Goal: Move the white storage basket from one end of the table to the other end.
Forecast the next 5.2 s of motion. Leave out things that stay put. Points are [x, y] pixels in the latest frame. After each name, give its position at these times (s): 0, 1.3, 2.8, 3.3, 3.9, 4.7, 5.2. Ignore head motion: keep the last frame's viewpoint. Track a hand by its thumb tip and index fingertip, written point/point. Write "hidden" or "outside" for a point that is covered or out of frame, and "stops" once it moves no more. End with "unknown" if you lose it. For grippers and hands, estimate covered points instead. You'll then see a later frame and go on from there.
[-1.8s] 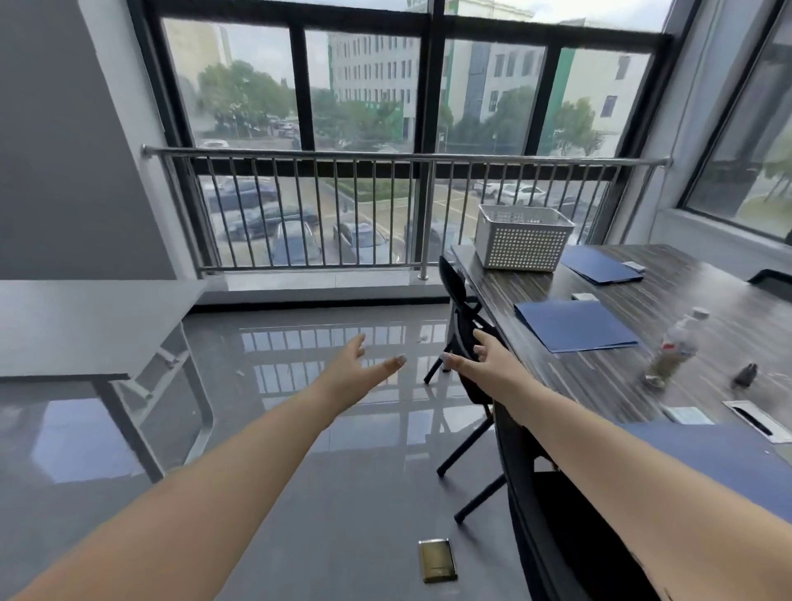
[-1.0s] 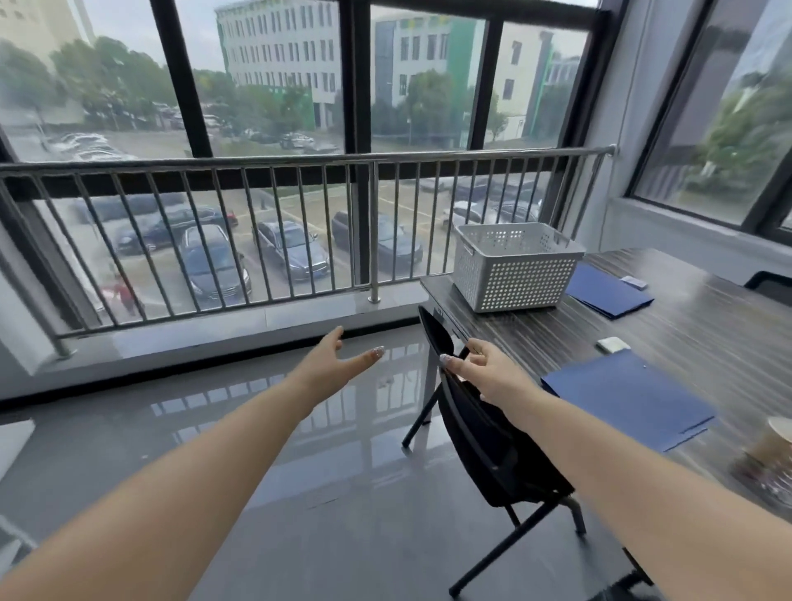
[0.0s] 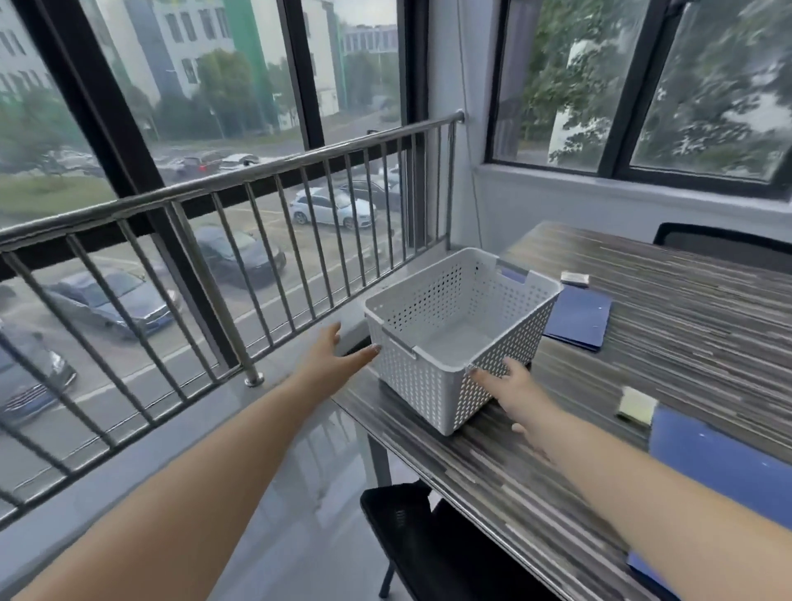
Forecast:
white perforated storage basket: [460, 335] [525, 342] hidden hidden hidden hidden hidden
left hand: [380, 343]/[341, 319] [437, 307]/[456, 299] unknown
right hand: [466, 359]/[499, 351] [554, 395]/[551, 376] unknown

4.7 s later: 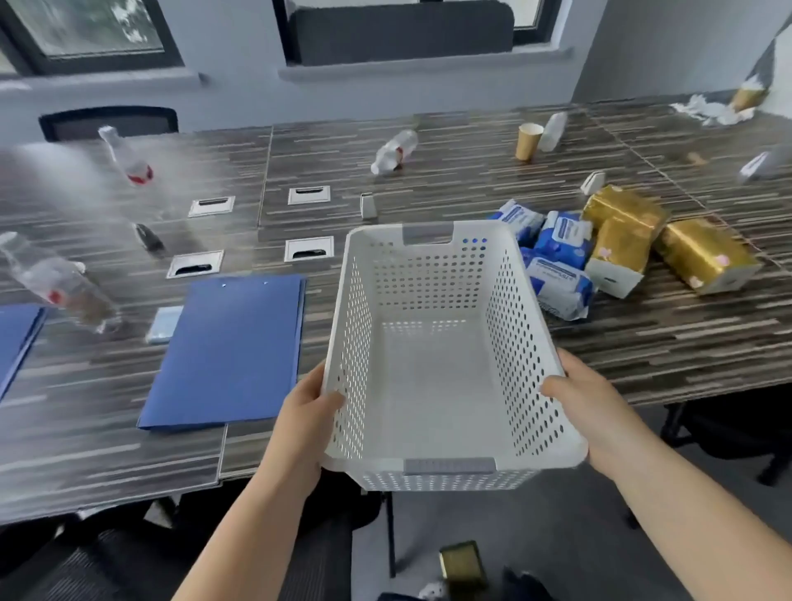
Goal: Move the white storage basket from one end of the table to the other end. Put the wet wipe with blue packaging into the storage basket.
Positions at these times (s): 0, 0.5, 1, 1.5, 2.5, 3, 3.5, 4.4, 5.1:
white perforated storage basket: [443, 356] [442, 307] [439, 270] [436, 258] [428, 262] stops
blue wet wipe pack: [558, 285] [558, 285] [558, 285] [558, 285] [558, 285] [568, 310] [575, 319] [628, 241] [621, 205]
left hand: [338, 409]/[363, 362] [361, 346]/[378, 312] [371, 299]/[383, 286] [371, 268]/[342, 249] [609, 259]/[597, 236] [570, 301]/[535, 328] [580, 305]/[575, 316] [648, 210]/[613, 212] [562, 204]/[574, 219]
right hand: [550, 392]/[529, 357] [526, 318]/[512, 295] [508, 276]/[502, 262] [494, 262]/[496, 248] [625, 295]/[620, 279] [602, 292]/[592, 280] [610, 294]/[600, 290] [657, 229]/[646, 228] [661, 187]/[642, 193]

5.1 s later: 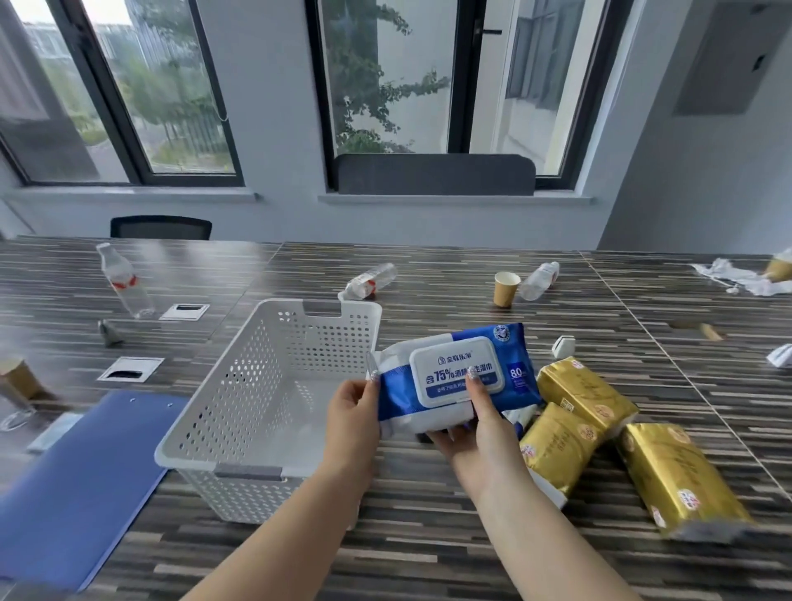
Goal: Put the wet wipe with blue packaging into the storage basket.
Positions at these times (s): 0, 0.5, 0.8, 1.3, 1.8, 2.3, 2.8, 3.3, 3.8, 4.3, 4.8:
blue wet wipe pack: [453, 378] [444, 368] [441, 367] [434, 339] [411, 331] [319, 318] [300, 346] [310, 362] [314, 373] stops
left hand: [374, 373]/[384, 392] [363, 344]/[370, 363] [350, 345]/[362, 361] [360, 375]/[380, 389] [355, 354]/[340, 347] [279, 337]/[275, 325] [271, 340]/[274, 353] [286, 354]/[286, 376] [292, 370]/[290, 381] [294, 376]/[287, 385] [291, 348]/[289, 354]
right hand: [464, 373]/[458, 373] [455, 363]/[447, 365] [448, 360]/[442, 360] [445, 333]/[439, 338] [412, 328]/[410, 329] [345, 315]/[360, 316] [313, 336]/[330, 349] [326, 355]/[337, 366] [327, 374]/[338, 382] [332, 379]/[341, 390] [324, 351]/[341, 352]

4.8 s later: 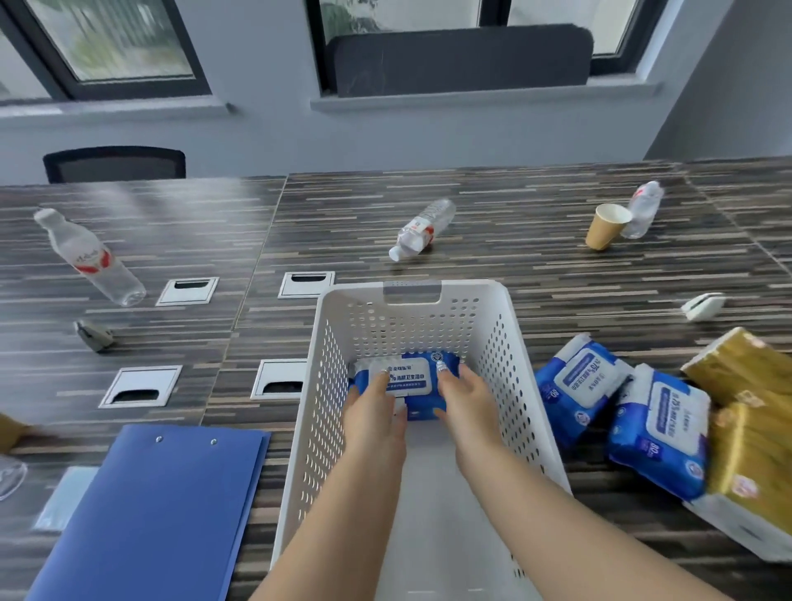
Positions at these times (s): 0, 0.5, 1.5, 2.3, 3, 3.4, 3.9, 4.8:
blue wet wipe pack: [582, 387] [582, 387] [582, 387] [587, 381] [688, 359] [694, 356] [556, 416] [426, 412]
left hand: [391, 373]/[379, 373] [529, 388]/[498, 348] [603, 353]/[572, 344] [580, 354]/[559, 365] [670, 356]/[645, 354] [708, 374]/[648, 349] [408, 404]/[416, 387] [332, 418]/[367, 414]
right hand: [438, 371]/[450, 361] [623, 395]/[628, 370] [666, 392]/[650, 375] [599, 372]/[601, 369] [739, 353]/[722, 310] [722, 375]/[698, 334] [632, 448]/[588, 372] [461, 404]/[468, 376]

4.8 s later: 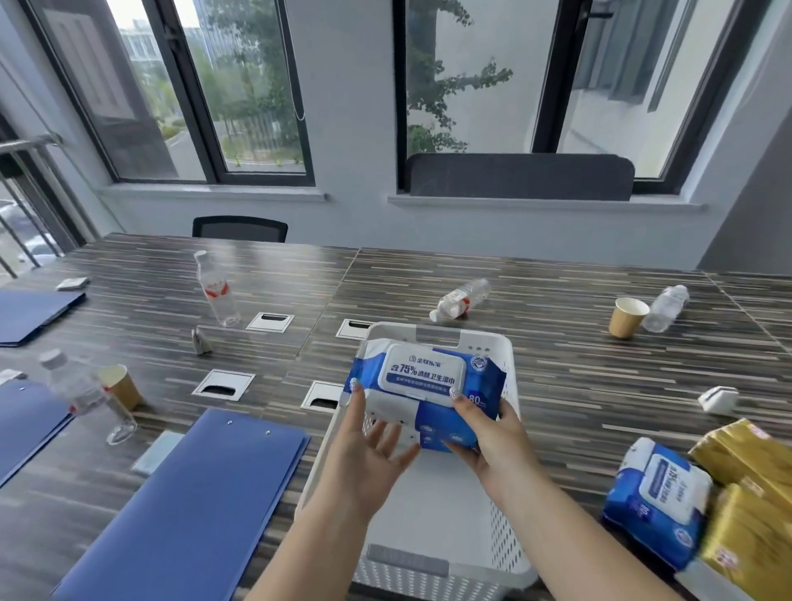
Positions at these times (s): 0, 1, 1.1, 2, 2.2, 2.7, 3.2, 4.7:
blue wet wipe pack: [424, 390] [411, 460] [413, 459] [412, 461] stops
blue wet wipe pack: [660, 498] [660, 498] [660, 498] [660, 498] [660, 498] [660, 498] [660, 498] [637, 449]
left hand: [365, 382]/[387, 391] [392, 451]/[391, 465] [391, 453]/[389, 460] [391, 439]/[397, 449] [397, 416]/[407, 427] [494, 396]/[475, 390] [615, 447]/[588, 438] [643, 435]/[617, 431]
right hand: [450, 394]/[461, 384] [423, 471]/[437, 475] [424, 473]/[438, 475] [417, 454]/[445, 459] [427, 421]/[450, 416] [514, 406]/[517, 394] [673, 464]/[669, 454] [667, 443]/[670, 419]

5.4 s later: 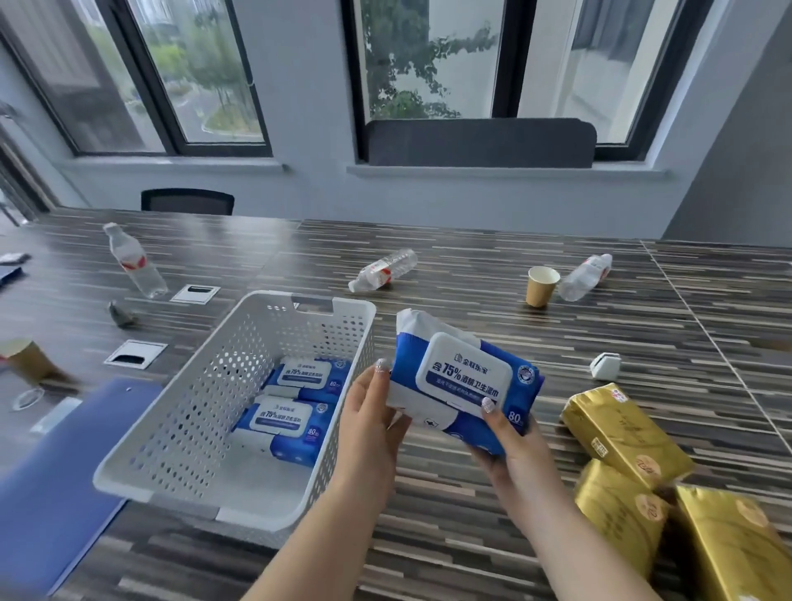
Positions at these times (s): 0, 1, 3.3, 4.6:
blue wet wipe pack: [463, 383] [358, 407] [245, 477] [249, 481]
left hand: [393, 369]/[403, 367] [286, 380]/[295, 388] [225, 474]/[243, 448] [502, 447]/[492, 434]
right hand: [485, 411]/[483, 383] [395, 422]/[404, 388] [260, 467]/[300, 478] [569, 496]/[573, 476]

